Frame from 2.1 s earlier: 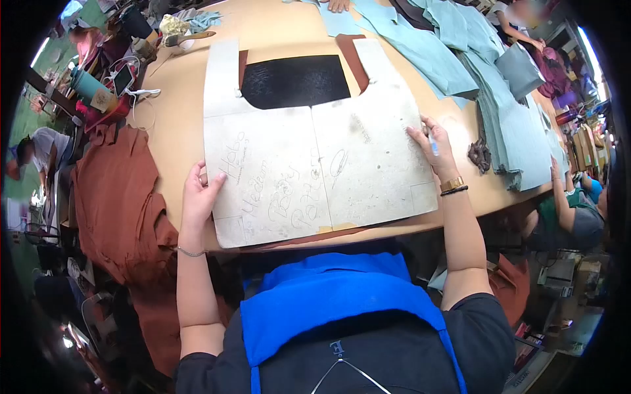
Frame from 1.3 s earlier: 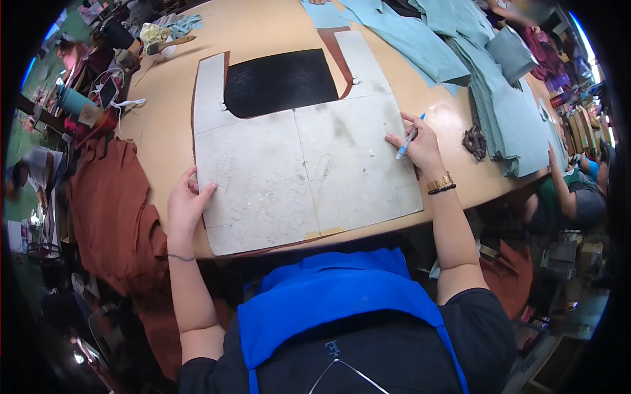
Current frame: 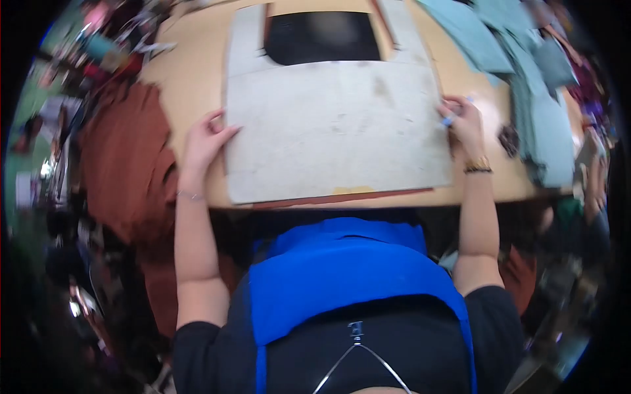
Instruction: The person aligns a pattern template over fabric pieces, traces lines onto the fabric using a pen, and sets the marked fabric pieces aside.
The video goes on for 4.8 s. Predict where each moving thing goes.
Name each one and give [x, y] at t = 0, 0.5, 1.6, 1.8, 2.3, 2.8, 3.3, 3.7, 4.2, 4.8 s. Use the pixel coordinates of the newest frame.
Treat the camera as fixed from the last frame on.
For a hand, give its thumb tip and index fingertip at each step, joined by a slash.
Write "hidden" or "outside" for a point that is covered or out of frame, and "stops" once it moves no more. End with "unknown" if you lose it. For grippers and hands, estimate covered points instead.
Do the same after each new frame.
blue ballpoint pen: [455, 114] [455, 115] [368, 57] [367, 59] [366, 59] [310, 33] [286, 39] [318, 31] [428, 49] [434, 51]
left hand: [237, 130]/[224, 114] [236, 129]/[222, 110] [318, 90]/[316, 65] [318, 90]/[317, 68] [306, 97]/[296, 78] [307, 98]/[284, 71] [307, 97]/[276, 67] [308, 98]/[286, 71] stops
right hand: [440, 108]/[443, 99] [438, 105]/[442, 99] [346, 61]/[350, 62] [344, 62]/[350, 64] [344, 61]/[346, 62] [284, 42]/[286, 43] [266, 51]/[270, 51] [293, 39]/[295, 40] [408, 49]/[409, 53] [417, 43]/[415, 46]

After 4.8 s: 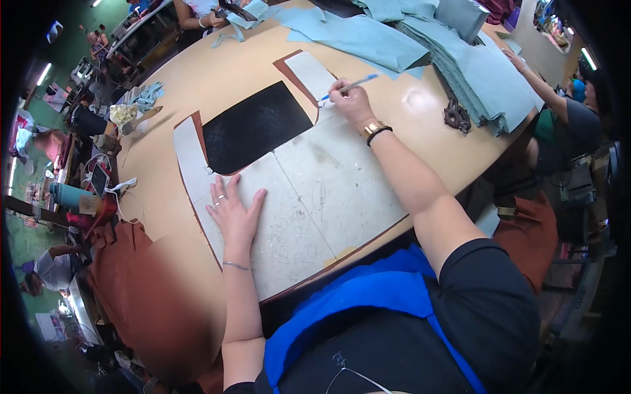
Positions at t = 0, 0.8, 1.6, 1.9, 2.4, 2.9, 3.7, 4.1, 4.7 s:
white cardboard pattern template: [301, 200] [308, 195] [417, 74] stops
blue ballpoint pen: [348, 88] [406, 139] [372, 141] [357, 152] [356, 154] [354, 154] [362, 148] [335, 182] [386, 157]
rust-brown fabric piece: [291, 75] [291, 75] [203, 249] outside outside stops
rust-brown fabric piece: hidden hidden hidden hidden [146, 297] [138, 283] [197, 237] [212, 229] [263, 212]
left hand: [262, 194]/[235, 178] [228, 221]/[196, 206] [138, 293]/[140, 288] outside [189, 388]/[182, 390] [134, 318]/[135, 321] [246, 213]/[247, 210] [273, 232]/[266, 231] [223, 270]/[219, 256]
right hand: [329, 91]/[330, 93] [374, 135]/[382, 118] [356, 139]/[349, 116] [340, 157]/[332, 134] [341, 156]/[332, 137] [341, 158]/[333, 137] [342, 150]/[342, 129] [316, 196]/[307, 165] [367, 151]/[349, 138]

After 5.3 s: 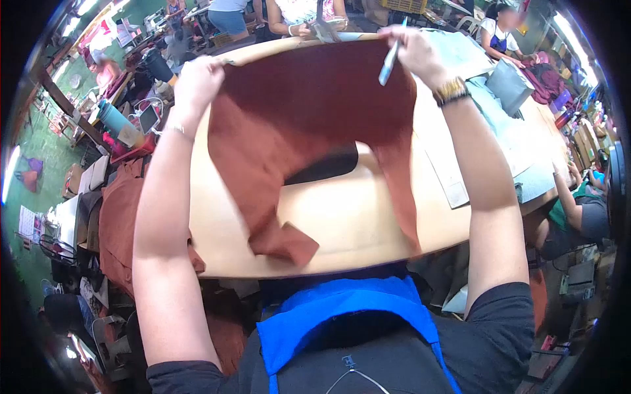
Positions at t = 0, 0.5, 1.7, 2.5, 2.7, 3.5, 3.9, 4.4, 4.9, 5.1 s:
white cardboard pattern template: [468, 133] [468, 133] [458, 134] [339, 181] [338, 181] [328, 189] [328, 191] stops
blue ballpoint pen: [392, 52] [427, 123] hidden [513, 109] [487, 137] [420, 177] [417, 173] [423, 176] stops
rust-brown fabric piece: [311, 103] [303, 100] [357, 99] stops
left hand: [219, 68]/[221, 62] [240, 145]/[248, 136] [264, 254]/[250, 232] [291, 179]/[298, 166] [256, 183]/[263, 172] [248, 203]/[235, 190] stops
right hand: [394, 38]/[381, 32] [417, 109]/[413, 100] [496, 172]/[494, 173] [486, 82]/[461, 72] [449, 113]/[437, 106] [402, 177]/[412, 161] [401, 177]/[412, 162] [411, 175]/[415, 167] stops

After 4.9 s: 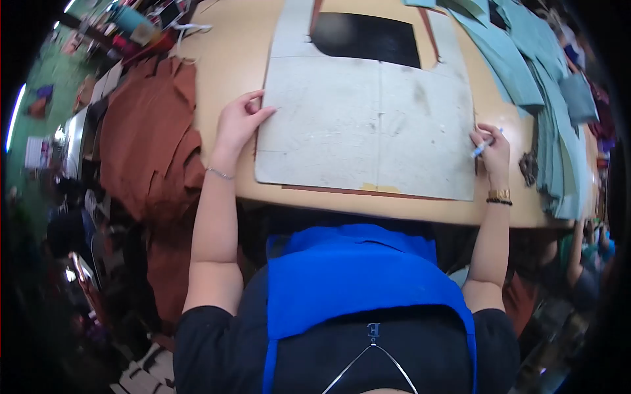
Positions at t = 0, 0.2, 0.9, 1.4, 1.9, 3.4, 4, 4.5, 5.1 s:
blue ballpoint pen: [485, 145] [484, 144] [481, 143] [505, 140] [433, 68] [337, 35] [371, 31] [467, 70] [468, 69]
left hand: [272, 111]/[261, 95] [273, 111]/[263, 96] [268, 111]/[260, 95] [313, 82]/[307, 64] [364, 82]/[364, 61] [349, 87]/[324, 54] [348, 87]/[331, 63] [349, 87]/[331, 62] unknown
right hand: [472, 134]/[477, 127] [472, 133]/[477, 125] [472, 136]/[477, 129] [492, 107]/[481, 105] [410, 61]/[408, 59] [317, 40]/[319, 40] [344, 30]/[345, 31] [449, 63]/[450, 65] [448, 63]/[449, 65]

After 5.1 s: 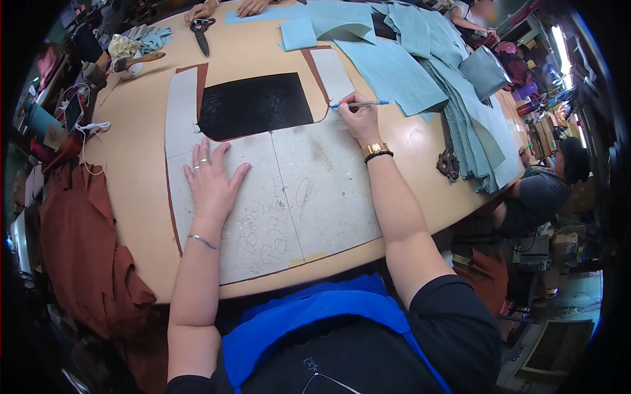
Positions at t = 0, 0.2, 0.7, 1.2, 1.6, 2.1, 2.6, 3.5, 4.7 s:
white cardboard pattern template: [284, 187] [284, 187] [284, 187] [348, 124] [420, 107] stops
blue ballpoint pen: [361, 103] [368, 102] [399, 151] [471, 174] [425, 147] [357, 166] [355, 165] [302, 223] [477, 32]
rust-brown fabric piece: [314, 69] [314, 69] [314, 69] [314, 69] [240, 178] [121, 377] outside stops
rust-brown fabric piece: hidden hidden hidden hidden hidden hidden [75, 261] [209, 191] outside
right hand: [340, 104]/[341, 105] [350, 98]/[349, 99] [380, 143]/[382, 134] [456, 139]/[453, 132] [421, 130]/[427, 116] [338, 162]/[338, 143] [338, 162]/[338, 145] [284, 220]/[276, 210] [475, 4]/outside

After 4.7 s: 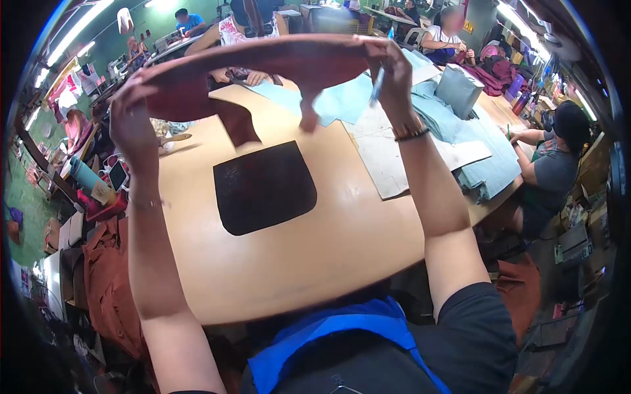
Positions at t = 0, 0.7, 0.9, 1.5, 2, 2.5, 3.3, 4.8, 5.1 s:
white cardboard pattern template: [404, 148] [404, 148] [404, 148] [399, 132] [406, 122] [301, 203] [289, 235] stops
blue ballpoint pen: [382, 69] [374, 226] [393, 229] [433, 158] [514, 130] [441, 160] [375, 203] [383, 200] [383, 198]
rust-brown fabric piece: [261, 64] [280, 209] [284, 227] [285, 238] stops
left hand: [146, 94]/[144, 85] [235, 271]/[236, 263] [236, 293]/[239, 284] [244, 309]/[239, 301] [231, 259]/[233, 255] [221, 227]/[223, 216] [217, 256]/[204, 243] stops
right hand: [372, 48]/[362, 41] [372, 223]/[363, 215] [374, 230]/[378, 218] [423, 149]/[425, 152] [470, 83]/[457, 77] [394, 136]/[381, 131] [355, 206]/[365, 187] [366, 199]/[368, 188] [366, 199]/[368, 189]

